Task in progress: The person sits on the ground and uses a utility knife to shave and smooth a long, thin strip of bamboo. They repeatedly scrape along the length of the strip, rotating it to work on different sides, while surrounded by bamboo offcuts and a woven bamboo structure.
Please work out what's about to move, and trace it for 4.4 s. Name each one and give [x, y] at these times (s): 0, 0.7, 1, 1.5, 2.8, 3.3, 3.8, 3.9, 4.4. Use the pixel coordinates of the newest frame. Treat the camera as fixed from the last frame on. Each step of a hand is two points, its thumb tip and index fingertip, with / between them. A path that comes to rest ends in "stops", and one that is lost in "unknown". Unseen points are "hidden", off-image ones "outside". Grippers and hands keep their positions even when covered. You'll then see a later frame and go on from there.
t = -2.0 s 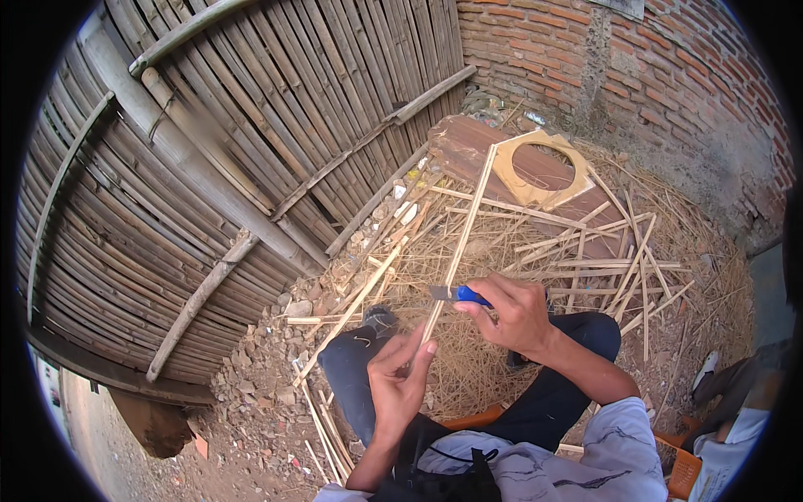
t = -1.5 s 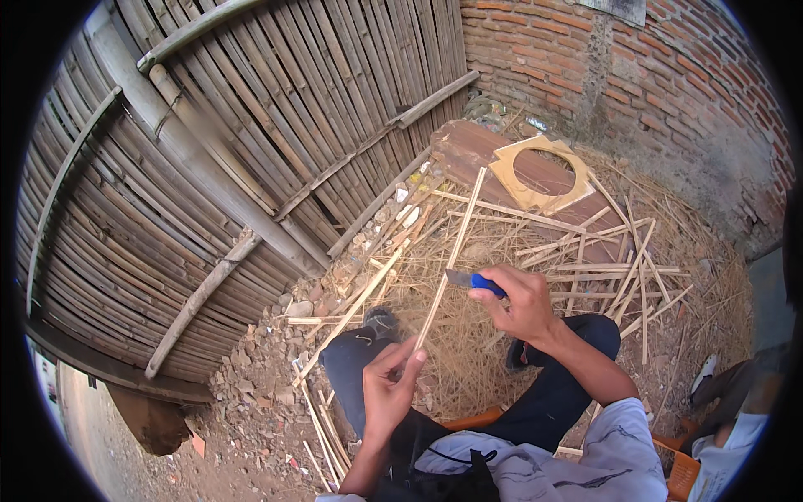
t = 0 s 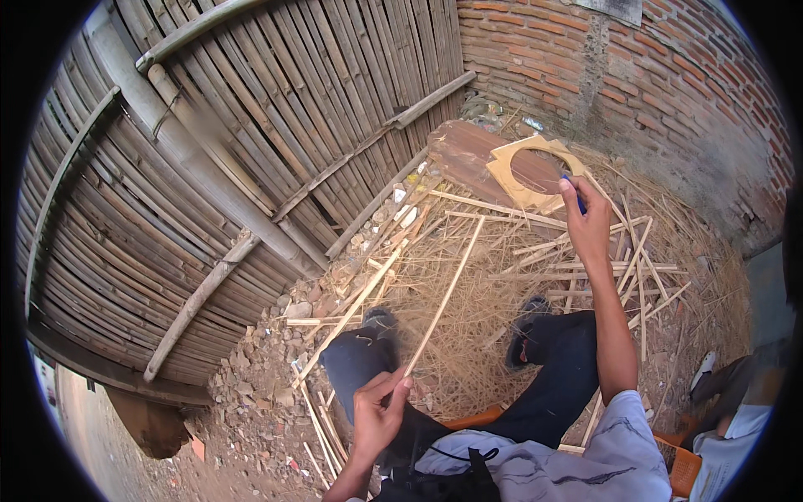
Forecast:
long thin bamboo strip: [442, 305] [460, 319] [461, 318] [467, 304] [459, 299] [459, 277] [460, 285] [456, 291] [448, 292]
blue utility knife: [575, 192] [524, 249] [522, 250] [525, 250] [545, 216] [470, 295] [486, 273] [492, 260] [482, 276]
left hand: [409, 379]/[411, 367] [430, 362]/[439, 341] [446, 348]/[446, 321] [448, 329]/[466, 328] [439, 350]/[435, 332] [439, 342]/[443, 328] [438, 346]/[441, 332] [435, 349]/[439, 335] [427, 350]/[425, 332]
right hand: [557, 185]/[560, 187] [493, 254]/[483, 239] [491, 257]/[481, 250] [496, 257]/[485, 247] [527, 228]/[538, 220] [461, 308]/[474, 288] [476, 284]/[488, 269] [483, 273]/[494, 260] [478, 283]/[488, 266]

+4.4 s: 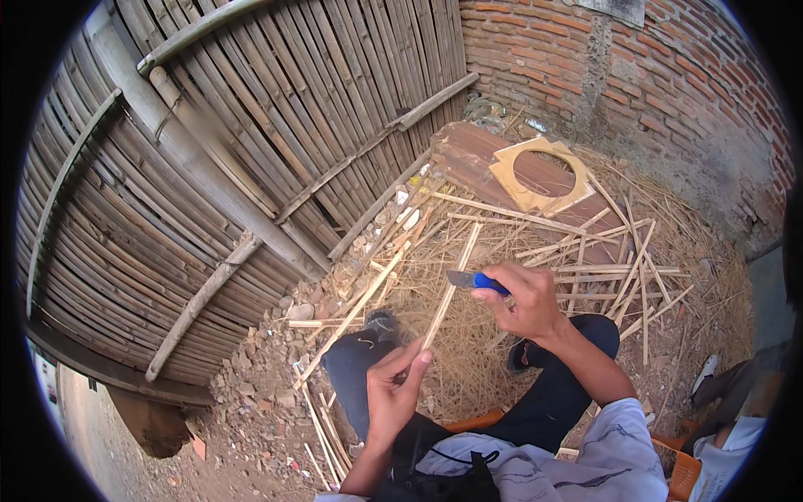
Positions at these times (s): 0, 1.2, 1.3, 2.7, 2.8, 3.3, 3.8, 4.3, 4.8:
long thin bamboo strip: [448, 296] [442, 304] [442, 303] [452, 282] [453, 282] [445, 312] [446, 298] [401, 320] [384, 321]
blue utility knife: [482, 281] [573, 209] [554, 219] [456, 313] [457, 310] [536, 229] [460, 307] [536, 218] [524, 234]
left hand: [427, 355]/[424, 337] [422, 362]/[421, 347] [423, 360]/[423, 345] [433, 348]/[434, 333] [435, 347]/[433, 330] [428, 370]/[426, 354] [432, 357]/[427, 337] [391, 354]/[407, 355] [405, 310]/[404, 313]
right hand: [478, 288]/[488, 271] [560, 205]/[563, 201] [543, 221]/[548, 215] [452, 325]/[459, 305] [452, 324]/[459, 305] [520, 237]/[529, 230] [456, 318]/[463, 300] [522, 221]/[531, 213] [494, 240]/[486, 228]

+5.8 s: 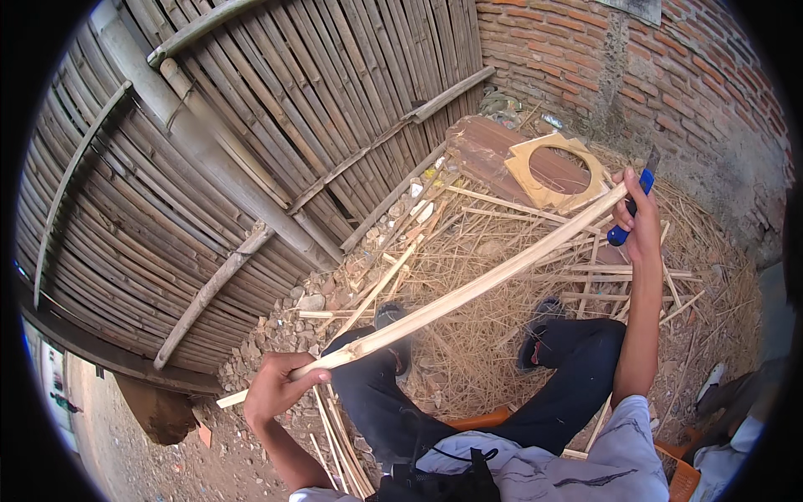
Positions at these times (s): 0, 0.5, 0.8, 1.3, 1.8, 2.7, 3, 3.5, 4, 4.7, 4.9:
long thin bamboo strip: [437, 309] [465, 208] [482, 193] [496, 193] [498, 191] [487, 193] [490, 200] [453, 236] [431, 219] [492, 222] [494, 217]
blue utility knife: [637, 195] [515, 260] [485, 300] [483, 297] [475, 304] [471, 303] [472, 301] [546, 215] [503, 252] [513, 249] [521, 245]
left hand: [331, 377]/[315, 373] [408, 350]/[410, 354] [425, 344]/[432, 359] [432, 343]/[436, 362] [435, 347]/[434, 359] [436, 349]/[435, 360] [433, 351]/[432, 365] [401, 367]/[398, 383] [394, 362]/[400, 370] [445, 352]/[443, 353] [445, 345]/[444, 350]
right hand: [630, 168]/[617, 176] [507, 268]/[515, 249] [475, 319]/[486, 293] [474, 316]/[485, 292] [472, 312]/[482, 291] [463, 319]/[473, 298] [473, 302]/[483, 284] [534, 219]/[540, 214] [487, 258]/[482, 239] [478, 261]/[478, 257] [487, 254]/[486, 254]

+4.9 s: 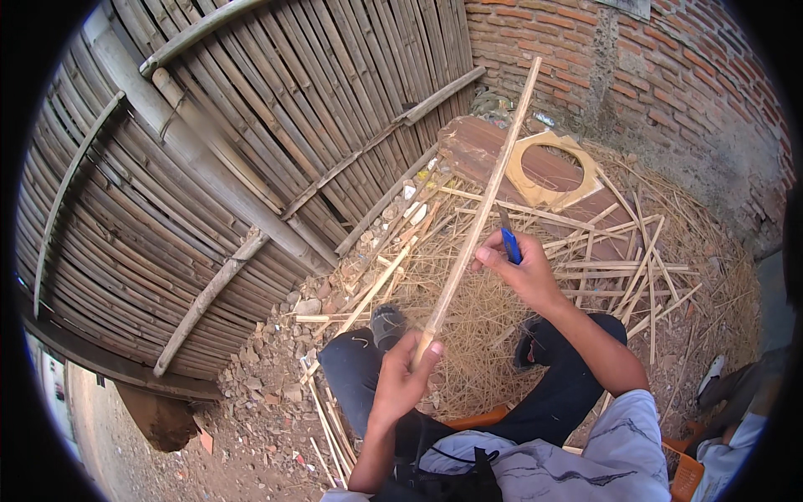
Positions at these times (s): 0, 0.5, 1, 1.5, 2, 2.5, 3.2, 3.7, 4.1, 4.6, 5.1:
long thin bamboo strip: [483, 216] [478, 192] [481, 189] [478, 189] [493, 220] [471, 193] [479, 193] [478, 193] [482, 192] [474, 198] [478, 192]
blue utility knife: [511, 243] [465, 297] [448, 328] [446, 327] [533, 216] [450, 327] [446, 332] [445, 329] [450, 322] [477, 279] [445, 328]
left hand: [438, 345]/[437, 350] [424, 339]/[434, 354] [435, 342]/[437, 339] [429, 339]/[432, 349] [425, 357]/[425, 379] [418, 344]/[428, 372] [430, 347]/[436, 368] [427, 347]/[433, 370] [428, 347]/[433, 371] [417, 352]/[425, 381] [428, 345]/[435, 365]
right hand: [477, 254]/[476, 254] [458, 311]/[464, 293] [444, 346]/[450, 320] [444, 341]/[450, 320] [516, 222]/[525, 216] [446, 341]/[451, 320] [442, 345]/[446, 325] [441, 344]/[449, 321] [454, 317]/[463, 300] [471, 289]/[479, 274] [443, 344]/[449, 321]

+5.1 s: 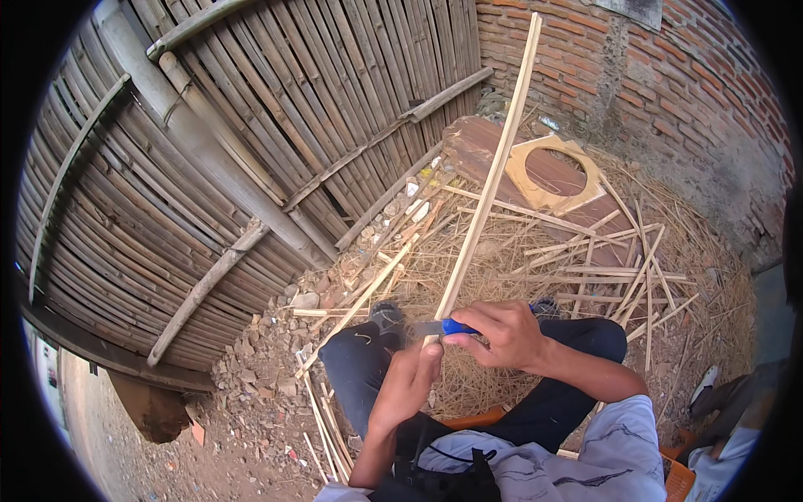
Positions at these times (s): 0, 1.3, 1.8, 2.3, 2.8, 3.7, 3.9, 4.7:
long thin bamboo strip: [489, 192] [499, 199] [500, 190] [498, 205] [497, 209] [448, 241] [461, 238] [503, 205]
blue utility knife: [452, 326] [486, 279] [482, 285] [474, 294] [478, 286] [574, 182] [537, 222] [485, 311]
left hand: [433, 343]/[439, 363] [430, 350]/[439, 354] [439, 324]/[457, 311] [437, 332]/[455, 324] [427, 340]/[447, 335] [390, 364]/[411, 363] [398, 358]/[418, 363] [434, 340]/[444, 345]
right hand: [448, 342]/[456, 320] [478, 293]/[491, 275] [475, 298]/[487, 280] [468, 305]/[481, 289] [473, 297]/[484, 280] [561, 176]/[566, 177] [530, 223]/[537, 214] [476, 325]/[488, 306]

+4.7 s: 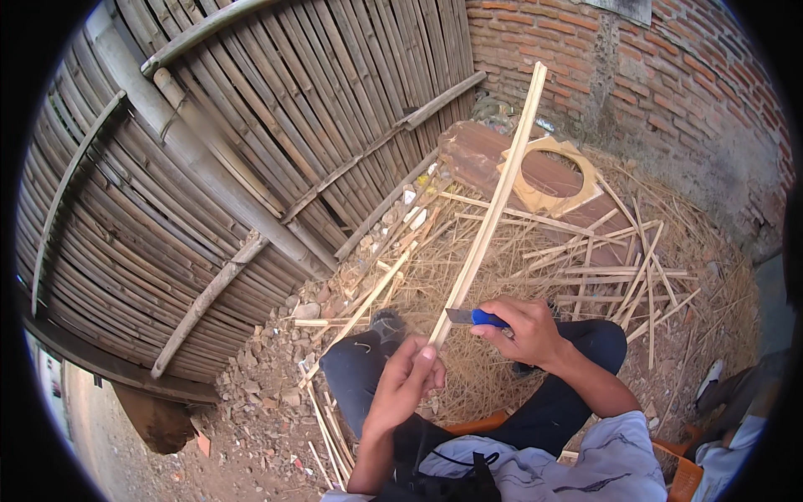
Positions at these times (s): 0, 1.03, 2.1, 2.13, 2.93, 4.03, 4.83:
long thin bamboo strip: [494, 211] [502, 217] [486, 227] [488, 225] [499, 224] [472, 216] [505, 220]
blue utility knife: [481, 318] [473, 318] [481, 314] [477, 320] [461, 340] [470, 329] [464, 342]
left hand: [431, 348]/[441, 352] [439, 348]/[435, 356] [423, 364]/[423, 357] [425, 364]/[424, 356] [441, 361]/[432, 353] [413, 364]/[419, 356] [437, 367]/[435, 356]
right hand: [472, 332]/[483, 312] [467, 329]/[477, 312] [474, 324]/[483, 307] [469, 331]/[479, 313] [454, 354]/[464, 335] [464, 341]/[474, 321] [458, 354]/[468, 335]

